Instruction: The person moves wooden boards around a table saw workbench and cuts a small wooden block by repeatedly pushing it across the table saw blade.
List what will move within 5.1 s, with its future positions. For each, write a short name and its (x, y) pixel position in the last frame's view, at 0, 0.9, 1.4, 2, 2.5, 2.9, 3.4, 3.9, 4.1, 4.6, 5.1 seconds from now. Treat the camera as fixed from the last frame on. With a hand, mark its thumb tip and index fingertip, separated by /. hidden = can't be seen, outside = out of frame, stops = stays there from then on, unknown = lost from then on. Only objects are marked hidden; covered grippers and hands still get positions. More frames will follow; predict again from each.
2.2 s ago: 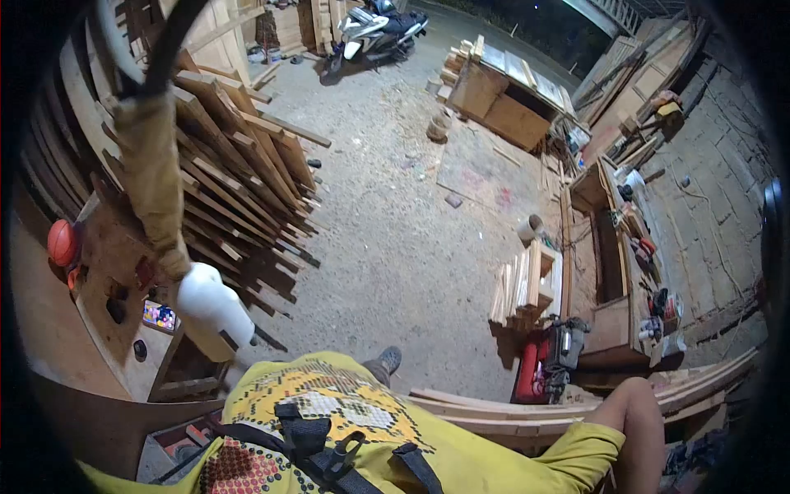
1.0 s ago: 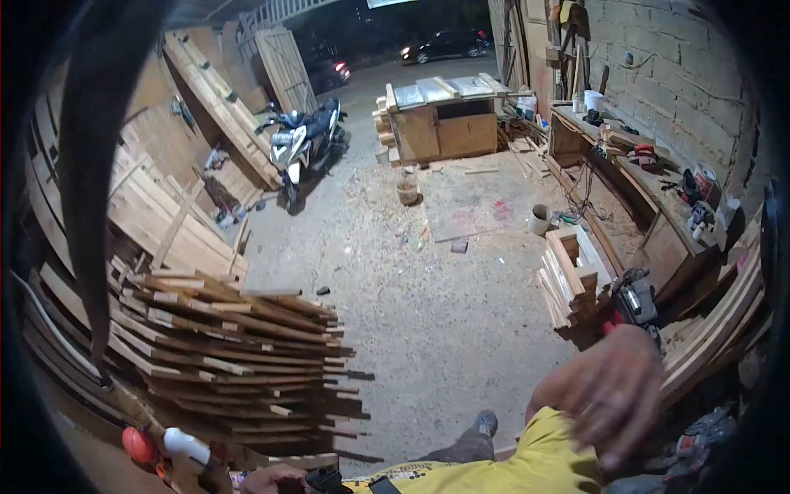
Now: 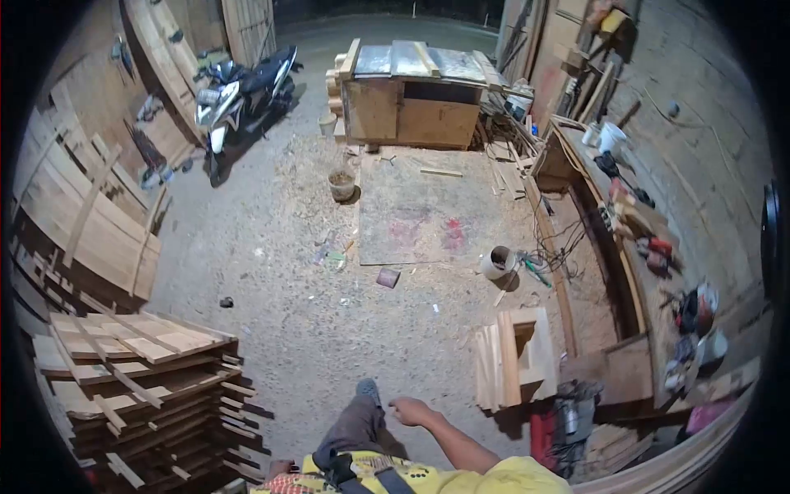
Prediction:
pale wide wooden board: (486, 69) (486, 69) (486, 69) (476, 78) (453, 90) (417, 69) (327, 63) (281, 52) (282, 53) (294, 53) (332, 59)
left hand: (291, 457)/(292, 462) (416, 197)/(414, 203) (407, 156)/(406, 162) (468, 93)/(459, 98) (425, 81)/(412, 82) (374, 63)/(358, 62) (289, 61)/(270, 73) (245, 63)/(237, 68) (249, 54)/(242, 60) (269, 44)/(266, 45) (302, 55)/(301, 60)
right hand: (393, 417)/(391, 409) (493, 210)/(494, 214) (490, 102)/(498, 103) (470, 89)/(482, 87) (456, 77)/(460, 77) (423, 40)/(414, 46) (337, 42)/(332, 49) (291, 58)/(287, 63) (292, 57)/(290, 62) (309, 52)/(307, 60) (344, 65)/(346, 70)

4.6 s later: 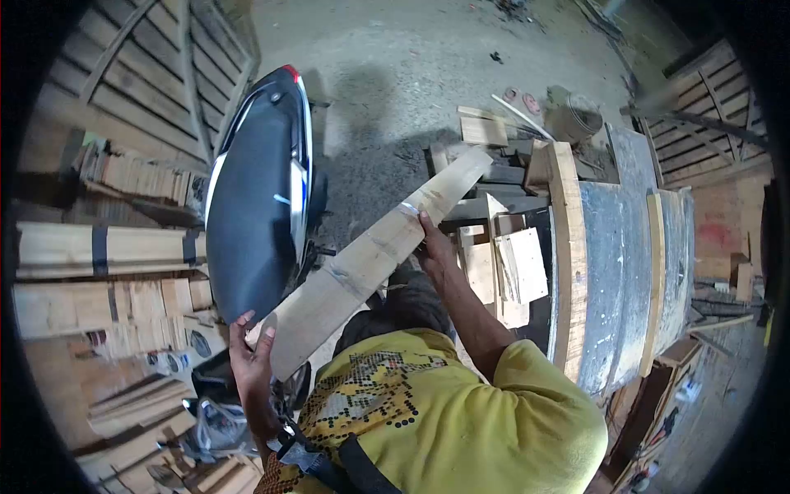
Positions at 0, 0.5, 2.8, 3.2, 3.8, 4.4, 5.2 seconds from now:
pale wide wooden board: (377, 253) (472, 161) hidden hidden hidden hidden hidden
narrow yellowish wooden board: (654, 282) (654, 282) (654, 282) (654, 282) (654, 282) (654, 282) (651, 304)
long thick tan wooden beam: (569, 259) (569, 259) (569, 259) (569, 259) (569, 259) (527, 317) (580, 354)
left hand: (269, 329)/(251, 313) (369, 159)/(362, 163) unknown
right hand: (422, 211)/(412, 218) (492, 169)/(492, 175) unknown

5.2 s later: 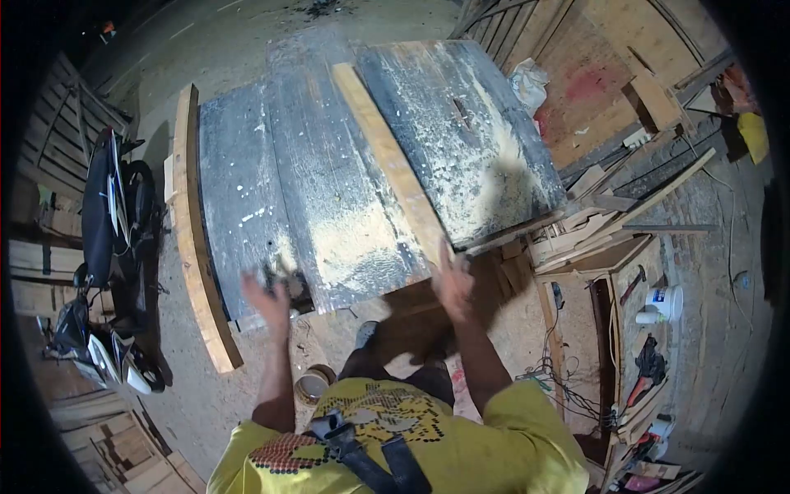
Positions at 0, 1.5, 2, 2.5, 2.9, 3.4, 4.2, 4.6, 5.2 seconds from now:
narrow yellowish wooden board: (393, 163) (498, 265) (503, 200) (570, 216) (622, 270) (636, 239) (673, 212) stops
long thick tan wooden beam: (190, 235) (190, 235) (190, 235) (201, 209) (240, 217) (398, 241) (606, 220) (653, 226) (686, 235)
left hand: (274, 281)/(250, 268) (530, 285)/(496, 251) (455, 197)/(407, 185) (328, 204)/(313, 200) (289, 312)/(288, 310) (436, 302)/(401, 301) (550, 267)/(519, 236) (583, 224)/(593, 164) (698, 211)/(698, 168)
right hand: (431, 267)/(446, 238) (539, 361)/(536, 350) (548, 312)/(543, 313) (567, 310)/(552, 320) (617, 319)/(596, 318) (656, 245)/(647, 239) (617, 261)/(616, 225) (722, 247)/(714, 232) unknown

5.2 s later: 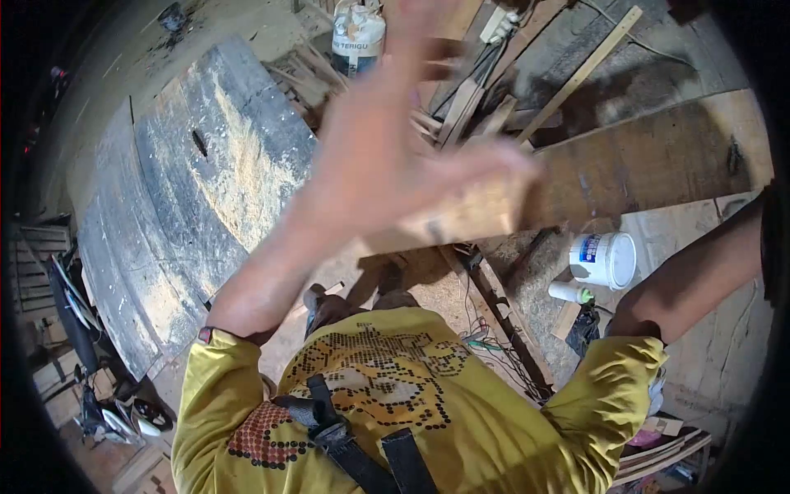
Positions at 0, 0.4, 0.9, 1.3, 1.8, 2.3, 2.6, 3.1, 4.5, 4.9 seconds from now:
long thick tan wooden beam: (592, 173) (578, 134) (536, 137) (536, 137) hidden hidden hidden hidden hidden hidden
small wooden block: hidden (328, 156) (328, 156) (328, 156) (325, 152) (307, 160) (292, 166) (257, 184) (216, 121) (211, 105)
left hand: (500, 163)/(435, 8) (270, 247)/(246, 231) (345, 198)/(329, 159) (342, 214)/(324, 166) (317, 201)/(319, 178) (340, 186)/(326, 160) (304, 193)/(291, 172) (184, 240)/(168, 237) (177, 234)/(159, 236) (179, 236)/(160, 238)

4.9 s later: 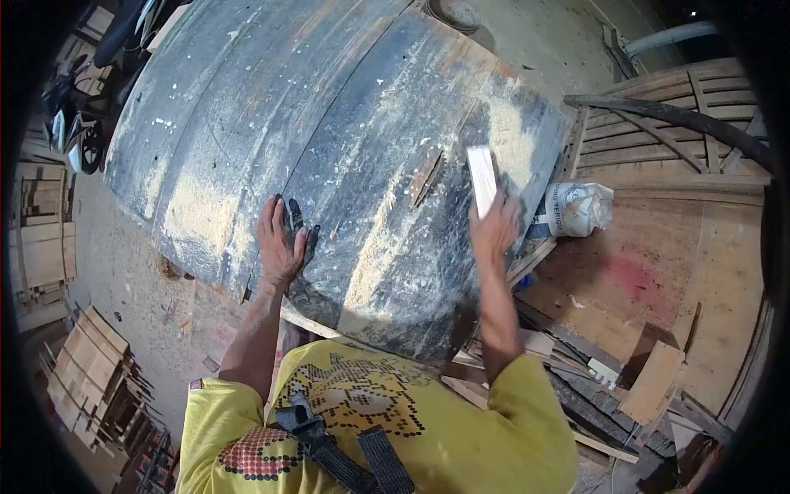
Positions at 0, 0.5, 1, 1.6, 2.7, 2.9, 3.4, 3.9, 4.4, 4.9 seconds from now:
small wooden block: (484, 180) (460, 208) (465, 180) (467, 155) (472, 139) (469, 133) (483, 140) (484, 100) (428, 70) (476, 54)
right hand: (473, 202)/(501, 184) (461, 233)/(468, 201) (467, 204)/(466, 175) (460, 177)/(472, 147) (475, 152)/(477, 119) (478, 150)/(476, 120) (484, 157)/(490, 124) (485, 115)/(485, 86) (431, 84)/(425, 60) (469, 72)/(460, 43)

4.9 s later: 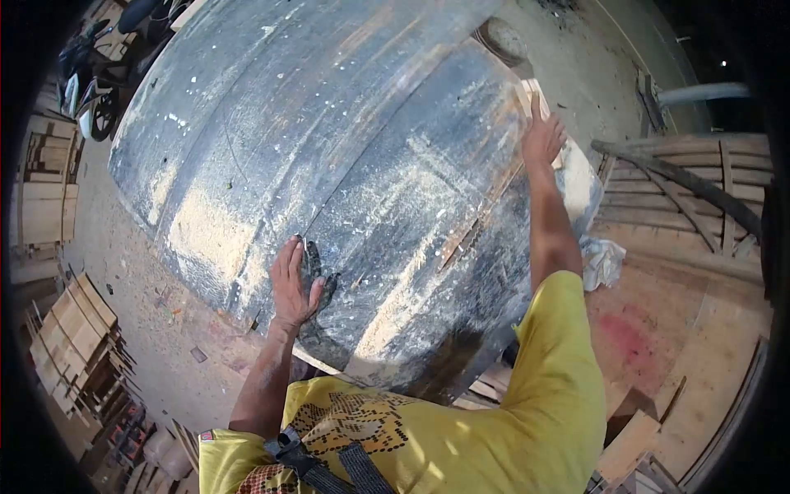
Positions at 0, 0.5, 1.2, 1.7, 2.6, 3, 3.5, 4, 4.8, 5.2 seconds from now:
small wooden block: (537, 114) (479, 135) (485, 147) (475, 152) (451, 242) (471, 221) (475, 217) (509, 146) (441, 215) (401, 309)
left hand: (320, 276)/(298, 243) (322, 276)/(299, 242) (317, 279)/(298, 245) (318, 282)/(306, 250) (253, 162)/(237, 137) stops
right hand: (523, 128)/(522, 94) (485, 144)/(486, 113) (473, 149)/(494, 122) (459, 160)/(486, 135) (442, 245)/(472, 223) (463, 215)/(490, 200) (478, 197)/(507, 186) (485, 154)/(515, 138) (424, 227)/(445, 205) (395, 333)/(404, 310)

